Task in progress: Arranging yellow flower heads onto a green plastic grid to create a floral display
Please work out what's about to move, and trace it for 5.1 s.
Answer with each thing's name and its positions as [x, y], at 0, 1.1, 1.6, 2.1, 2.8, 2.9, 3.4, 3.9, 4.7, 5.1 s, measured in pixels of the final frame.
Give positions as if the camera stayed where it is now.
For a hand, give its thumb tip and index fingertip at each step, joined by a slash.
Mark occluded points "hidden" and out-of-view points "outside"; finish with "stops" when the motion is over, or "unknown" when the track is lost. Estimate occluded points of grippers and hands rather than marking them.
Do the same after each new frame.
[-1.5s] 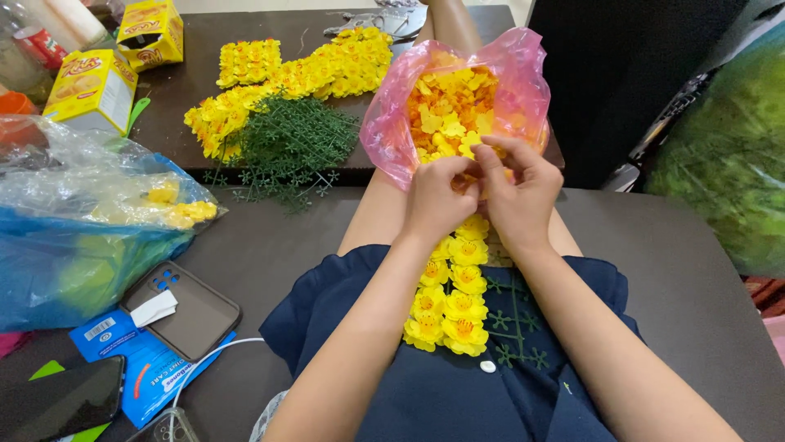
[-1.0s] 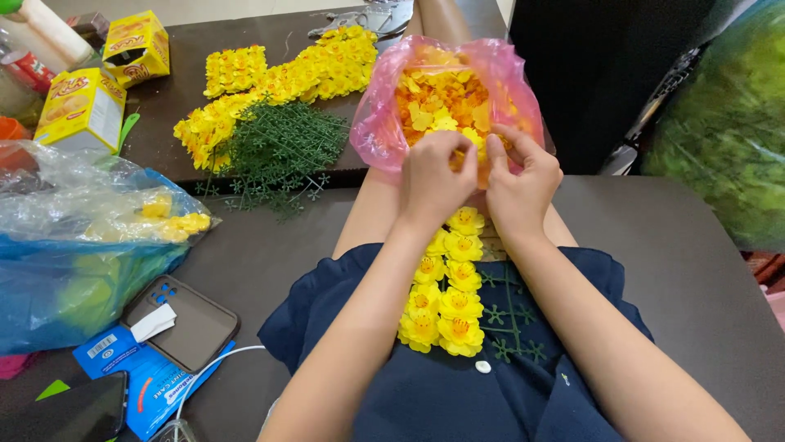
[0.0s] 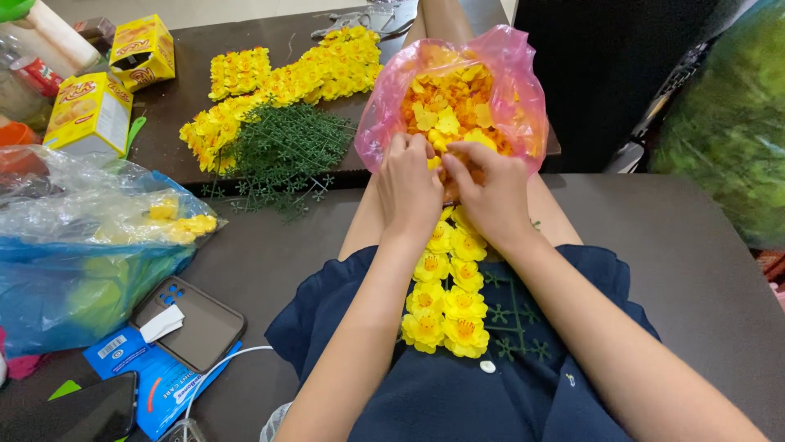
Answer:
small cupped stack of yellow petals: hidden hidden hidden [555, 128] [563, 127] [569, 123] [532, 94] [496, 65] [465, 134] hidden
yellow fabric flower piece: [434, 161] [433, 141] [395, 150] [364, 158] [339, 120] [363, 117] [409, 135] [418, 135] [436, 133] [438, 136]
left hand: [440, 172]/[429, 162] [411, 103]/[429, 128] [355, 127]/[383, 137] [395, 159]/[365, 167] [346, 93]/[335, 98] [384, 83]/[375, 99] [414, 124]/[416, 141] [459, 95]/[433, 78] [433, 122]/[429, 123] [435, 127]/[434, 128]
right hand: [444, 155]/[443, 144] [451, 141]/[455, 120] [485, 123]/[489, 107] [513, 135]/[540, 117] [536, 137]/[570, 111] [539, 142]/[577, 109] [447, 101]/[469, 56] [478, 82]/[496, 43] [449, 141]/[444, 120] [433, 159]/[437, 142]

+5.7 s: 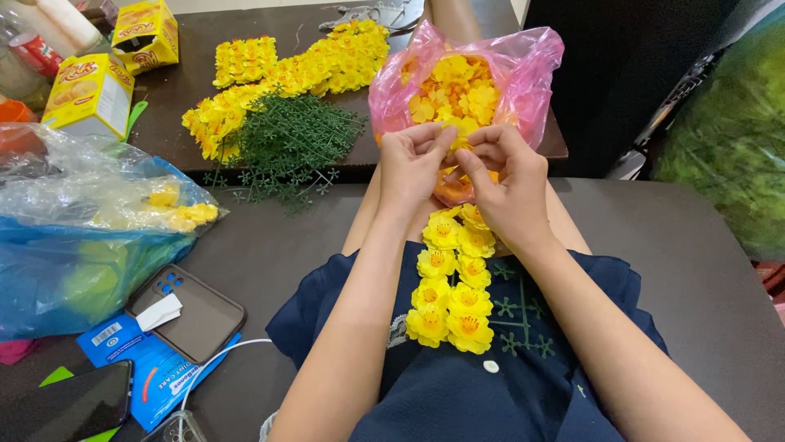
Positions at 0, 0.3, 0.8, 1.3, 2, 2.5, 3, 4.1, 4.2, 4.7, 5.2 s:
small cupped stack of yellow petals: hidden hidden [480, 138] [500, 133] [501, 134] [497, 134] [494, 134] [498, 123] [497, 123] [498, 126] [512, 126]
flat yellow fabric petal: hidden hidden hidden hidden hidden [448, 132] [460, 143] [456, 148] [457, 146] stops
left hand: [452, 124]/[449, 121] [457, 126]/[459, 125] [465, 131]/[470, 128] [433, 121]/[439, 128] [441, 144]/[446, 135] [433, 125]/[425, 113] [448, 139]/[449, 126] [448, 135]/[432, 121] [453, 133]/[443, 125] [454, 127]/[465, 127] [479, 158]/[487, 126]
right hand: [467, 149]/[471, 138] [466, 149]/[472, 138] [469, 138]/[500, 129] [490, 133]/[496, 118] [484, 136]/[503, 117] [480, 141]/[499, 115] [475, 148]/[497, 115] [480, 141]/[507, 103] [477, 136]/[503, 104] [475, 144]/[507, 105] [488, 140]/[522, 105]

